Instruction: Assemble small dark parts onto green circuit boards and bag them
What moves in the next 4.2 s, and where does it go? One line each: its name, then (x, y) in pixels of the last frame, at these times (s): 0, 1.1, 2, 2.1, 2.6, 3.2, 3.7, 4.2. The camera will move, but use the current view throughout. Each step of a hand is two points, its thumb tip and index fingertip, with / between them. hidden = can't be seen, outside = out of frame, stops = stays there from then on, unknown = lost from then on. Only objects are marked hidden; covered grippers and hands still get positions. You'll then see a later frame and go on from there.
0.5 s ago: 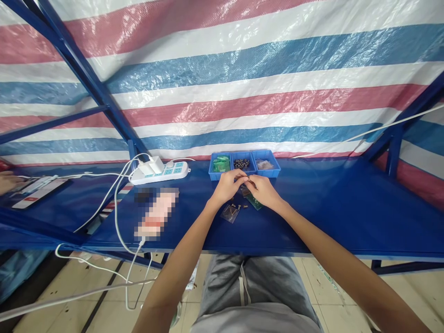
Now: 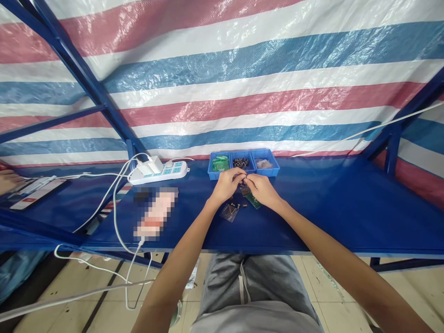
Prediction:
left hand: (244, 175)/(247, 177) (246, 177)/(244, 186) (232, 186)/(237, 184) (232, 187)/(239, 187) (238, 183)/(243, 181) (241, 179)/(245, 176) stops

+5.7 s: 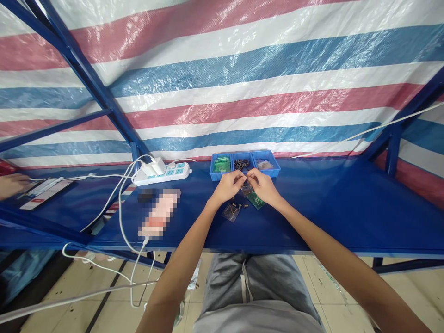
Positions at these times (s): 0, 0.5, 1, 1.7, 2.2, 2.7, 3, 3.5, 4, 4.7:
small clear plastic bag: (232, 212) (232, 212) (232, 212) (232, 212) (232, 212) (232, 212) (232, 212) (231, 212) (235, 202) (236, 197)
left hand: (245, 178)/(245, 182) (243, 180)/(247, 177) (245, 177)/(248, 178) (245, 177)/(248, 177) (245, 177)/(245, 174) (243, 172)/(242, 177) (241, 174)/(240, 176) (238, 208)/(235, 196) (240, 200)/(236, 193) (240, 183)/(240, 186)
right hand: (250, 179)/(247, 180) (246, 180)/(248, 183) (249, 179)/(249, 186) (247, 180)/(248, 188) (248, 180)/(247, 182) (246, 182)/(247, 186) (247, 168)/(247, 171) (249, 181)/(251, 186) (242, 208)/(243, 197) (244, 199)/(246, 201)

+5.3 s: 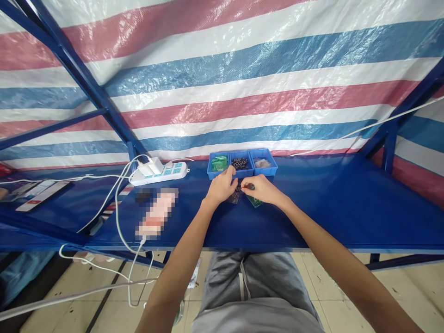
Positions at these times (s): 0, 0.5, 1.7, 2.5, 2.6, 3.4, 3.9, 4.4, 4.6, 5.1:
left hand: (235, 180)/(236, 175) (243, 185)/(238, 181) (239, 183)/(242, 178) (241, 182)/(241, 184) (241, 182)/(240, 185) (240, 183)/(241, 180) (239, 180)/(243, 178) (239, 179)/(242, 180) (238, 180)/(243, 181) (239, 181)/(244, 177)
right hand: (245, 189)/(243, 192) (247, 178)/(243, 180) (243, 182)/(244, 188) (245, 182)/(239, 181) (244, 182)/(240, 182) (241, 182)/(240, 187) (243, 181)/(243, 187) (243, 184)/(241, 189) (243, 184)/(241, 189) (243, 181)/(242, 185)

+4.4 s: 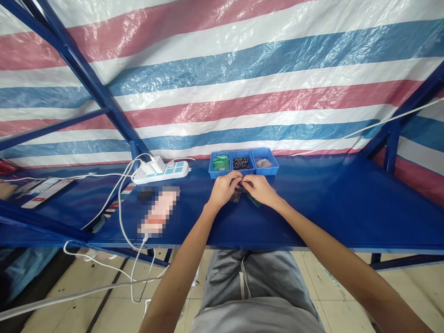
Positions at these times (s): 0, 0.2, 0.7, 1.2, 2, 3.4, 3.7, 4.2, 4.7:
left hand: (240, 178)/(243, 179) (239, 179)/(244, 180) (240, 180)/(245, 177) (241, 180)/(243, 180) (242, 177)/(239, 186) (236, 184)/(238, 188) (235, 184)/(237, 188) (238, 181)/(239, 184) (242, 183)/(242, 176)
right hand: (244, 183)/(243, 188) (245, 183)/(242, 188) (244, 180)/(244, 184) (246, 177)/(243, 178) (243, 181)/(242, 185) (243, 182)/(244, 186) (243, 182)/(244, 187) (244, 183)/(241, 185) (244, 182)/(241, 184)

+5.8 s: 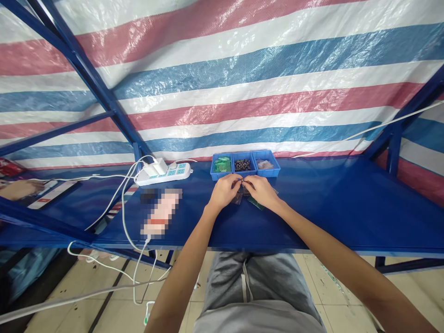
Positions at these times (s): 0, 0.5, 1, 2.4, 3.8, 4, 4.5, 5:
left hand: (240, 182)/(243, 180) (240, 184)/(243, 181) (242, 183)/(243, 183) (242, 185)/(243, 181) (242, 180)/(241, 188) (240, 179)/(241, 185) (242, 186)/(245, 189) (242, 187)/(241, 192)

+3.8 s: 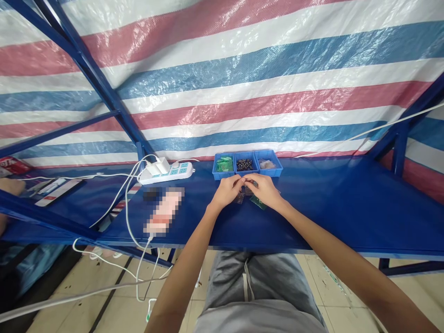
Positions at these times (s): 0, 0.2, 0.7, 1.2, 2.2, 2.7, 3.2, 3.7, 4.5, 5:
left hand: (245, 180)/(244, 187) (242, 178)/(243, 185) (244, 186)/(247, 188) (245, 186)/(243, 191) (243, 190)/(242, 188) (241, 190)/(242, 188) (239, 189)/(244, 185) (241, 187)/(246, 183) (238, 184)/(241, 186) (247, 184)/(247, 181)
right hand: (247, 182)/(242, 181) (246, 182)/(245, 182) (245, 182)/(253, 189) (246, 183)/(250, 188) (253, 182)/(251, 186) (251, 184)/(250, 189) (251, 184)/(249, 187) (248, 185)/(245, 188) (250, 182)/(249, 185) (249, 179)/(249, 184)

